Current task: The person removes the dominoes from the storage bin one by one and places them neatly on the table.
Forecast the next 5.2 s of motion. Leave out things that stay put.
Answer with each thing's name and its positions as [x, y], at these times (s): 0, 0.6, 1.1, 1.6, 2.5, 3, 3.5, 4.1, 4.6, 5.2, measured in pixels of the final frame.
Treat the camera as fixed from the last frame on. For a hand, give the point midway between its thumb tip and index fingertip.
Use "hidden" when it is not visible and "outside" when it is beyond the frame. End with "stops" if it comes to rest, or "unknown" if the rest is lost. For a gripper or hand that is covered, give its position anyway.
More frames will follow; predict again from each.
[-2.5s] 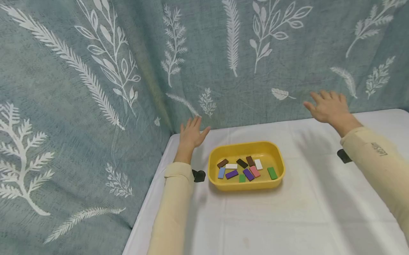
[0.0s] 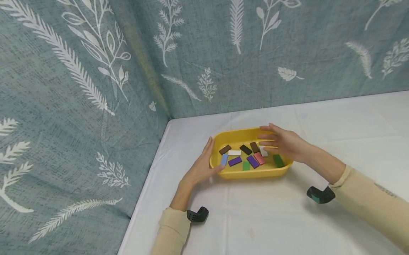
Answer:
light blue domino: [224, 160] [224, 160] [224, 160] [219, 160] [218, 161] [222, 155] [240, 146] [264, 140] [293, 135] [319, 141]
right hand: [254, 126] [226, 139] [220, 142] [212, 148] [209, 153] [214, 149] [231, 138] [255, 132] [282, 127] [307, 133]

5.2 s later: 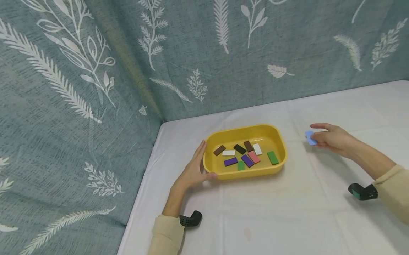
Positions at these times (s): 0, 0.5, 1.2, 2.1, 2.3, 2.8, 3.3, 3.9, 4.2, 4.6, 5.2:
light blue domino: [311, 137] [316, 142] [314, 144] stops
right hand: [299, 130] [304, 135] [303, 136] [304, 137] [303, 137] [306, 131] [292, 122] [266, 114] [254, 116] [235, 127] [223, 134]

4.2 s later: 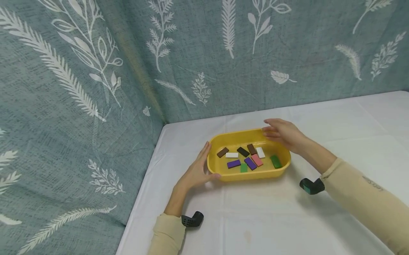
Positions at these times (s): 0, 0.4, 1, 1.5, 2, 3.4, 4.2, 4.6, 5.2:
brown domino: [222, 152] [222, 152] [222, 152] [221, 152] [219, 154] [239, 144] [300, 128] [319, 134] [328, 145]
right hand: [257, 121] [238, 131] [225, 137] [218, 140] [211, 143] [229, 138] [288, 123] [307, 129] [315, 140]

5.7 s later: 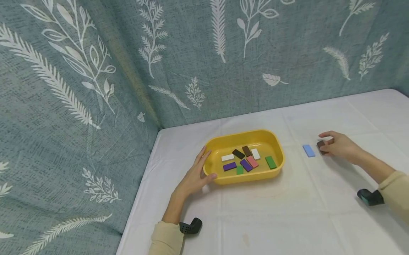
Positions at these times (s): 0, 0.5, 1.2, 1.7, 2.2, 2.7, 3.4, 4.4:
right hand: [309, 142] [311, 142] [311, 133] [300, 125] [279, 120] [260, 123] [236, 139] [224, 157]

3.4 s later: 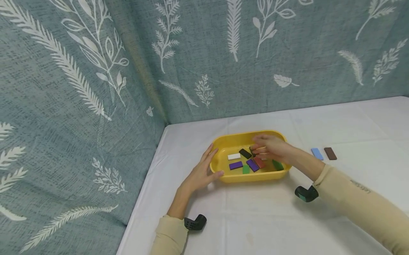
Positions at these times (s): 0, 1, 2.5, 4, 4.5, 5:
green domino: [245, 169] [243, 170] [229, 167] [217, 164] [217, 166] [221, 160]
right hand: [244, 139] [231, 156] [224, 154] [211, 155] [210, 156] [212, 153]

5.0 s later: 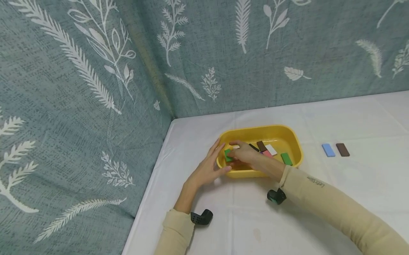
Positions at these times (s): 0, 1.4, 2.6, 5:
green domino: [229, 155] [271, 140] [335, 138] hidden
right hand: [220, 148] [261, 134] [322, 132] unknown

